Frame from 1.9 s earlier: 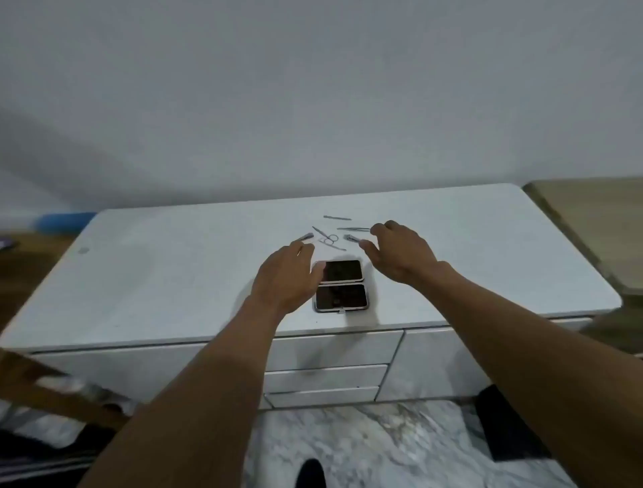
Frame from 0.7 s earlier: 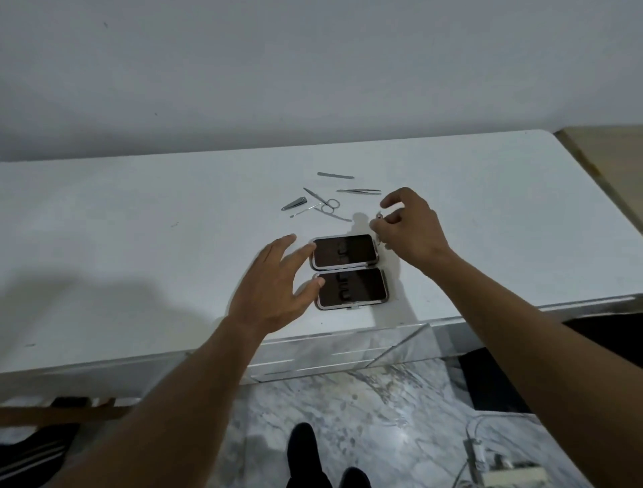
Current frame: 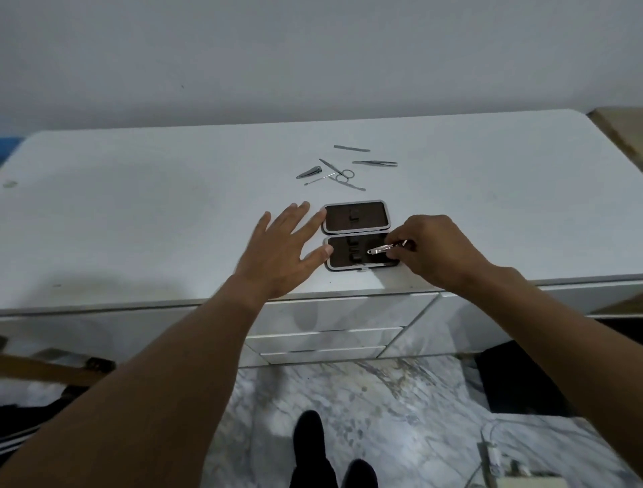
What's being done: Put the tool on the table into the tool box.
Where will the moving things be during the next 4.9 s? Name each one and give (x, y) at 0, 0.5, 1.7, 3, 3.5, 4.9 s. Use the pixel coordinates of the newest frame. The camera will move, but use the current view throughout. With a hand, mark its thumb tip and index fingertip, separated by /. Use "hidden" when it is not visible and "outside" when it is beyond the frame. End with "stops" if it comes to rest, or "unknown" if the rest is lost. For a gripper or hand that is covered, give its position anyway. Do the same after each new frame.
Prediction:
silver nail clipper: (386, 248) (375, 254) (356, 257) stops
silver nail clipper: (309, 172) (309, 172) (307, 172) (379, 240) (372, 237) (352, 241)
right hand: (388, 247)/(384, 244) (375, 254)/(369, 247) (324, 167)/(317, 164) (391, 234)/(386, 234) (382, 233)/(379, 234) (364, 238)/(360, 236)

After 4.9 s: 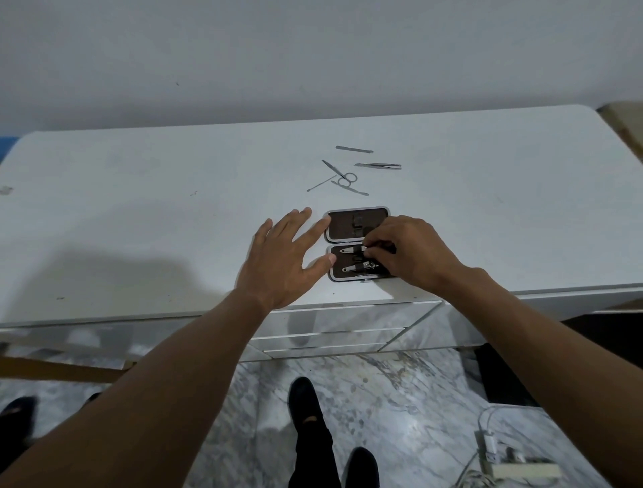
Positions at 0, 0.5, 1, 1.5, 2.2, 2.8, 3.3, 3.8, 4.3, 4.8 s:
small silver scissors: (340, 174) (340, 174) (340, 174) (338, 168) (370, 224) (394, 256) (388, 258) (365, 258) stops
right hand: (368, 248)/(364, 245) (367, 219)/(366, 222) (353, 171)/(356, 181) (351, 174)/(357, 171) (387, 231)/(393, 236) (416, 260)/(418, 260) (405, 257)/(409, 256) (387, 249)/(393, 253) (381, 250)/(390, 255) (383, 253)/(387, 255)

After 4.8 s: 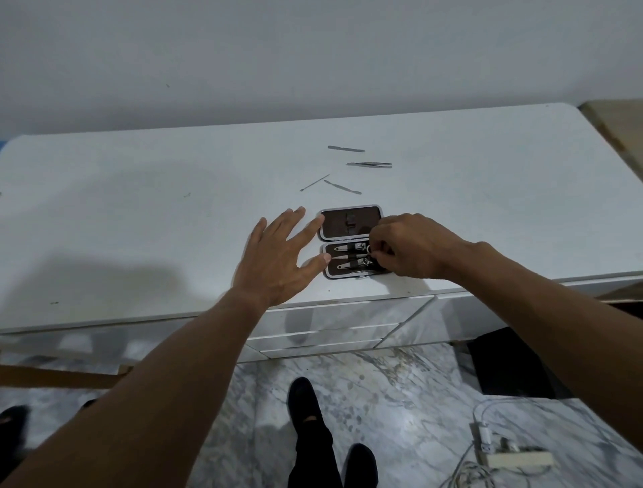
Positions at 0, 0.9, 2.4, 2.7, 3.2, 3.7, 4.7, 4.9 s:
silver tweezers: (370, 164) (362, 161) (378, 217) (375, 217) (356, 221) (348, 224) stops
right hand: (377, 249)/(380, 252) (379, 158)/(376, 158) (388, 217)/(384, 213) (391, 211)/(373, 213) (376, 215)/(363, 217) (368, 217)/(354, 220) (359, 156)/(356, 162) (356, 145)/(355, 142)

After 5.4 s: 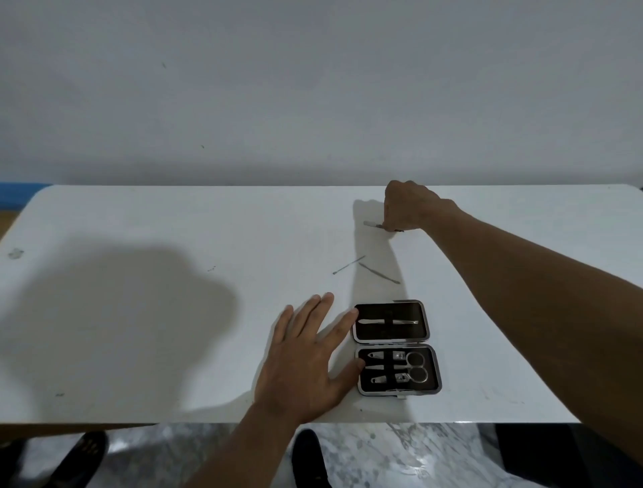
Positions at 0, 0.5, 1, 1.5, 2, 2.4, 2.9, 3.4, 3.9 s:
flat metal nail file: (383, 226) (378, 227) (409, 285) (419, 332) (415, 333) (413, 331) (403, 329) (401, 328) (396, 329)
right hand: (397, 226)/(396, 215) (389, 236)/(393, 226) (427, 283)/(414, 286) (434, 327)/(434, 329) (441, 331)/(422, 329) (439, 328)/(418, 328) (434, 326)/(416, 327) (444, 327)/(416, 326) (434, 329)/(411, 329)

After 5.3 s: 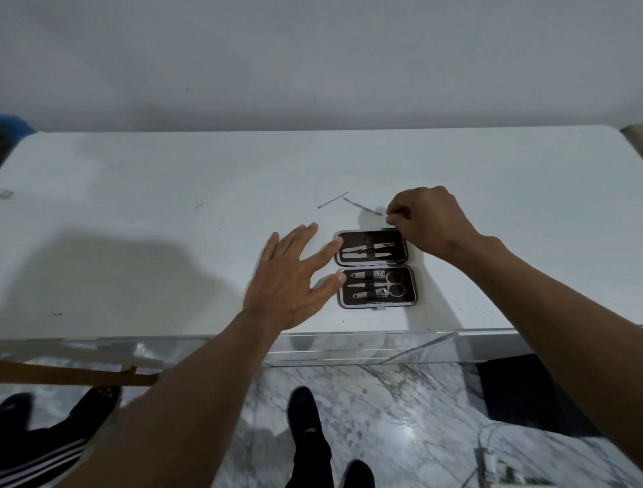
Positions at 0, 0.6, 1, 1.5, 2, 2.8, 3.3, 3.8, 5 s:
metal cuticle pusher: (363, 207) (355, 202) (367, 212) (386, 226) (403, 241) (397, 237) (374, 238) (367, 238) (366, 237)
right hand: (392, 213)/(389, 215) (364, 201)/(365, 205) (376, 205)/(374, 205) (387, 224)/(388, 227) (413, 239)/(402, 241) (417, 229)/(402, 231) (399, 233)/(386, 237) (391, 231)/(378, 232) (345, 189)/(340, 193)

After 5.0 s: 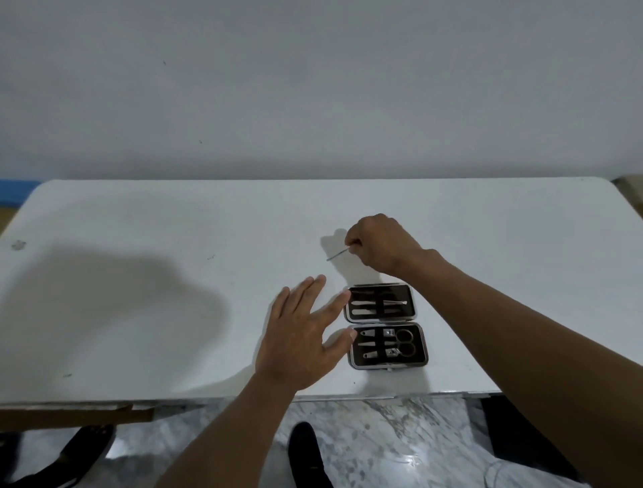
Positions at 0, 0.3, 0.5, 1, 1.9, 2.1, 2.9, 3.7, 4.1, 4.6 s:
thin metal ear pick: (341, 253) (336, 254) (334, 254) (357, 264) (410, 286) (411, 302) (396, 287) (416, 281) (404, 297) (400, 298)
right hand: (354, 244)/(349, 246) (350, 243)/(347, 247) (348, 244)/(344, 241) (341, 247)/(351, 244) (415, 283)/(404, 282) (424, 300)/(413, 297) (404, 286)/(391, 284) (424, 285)/(420, 285) (416, 296)/(412, 297) (423, 293)/(413, 295)

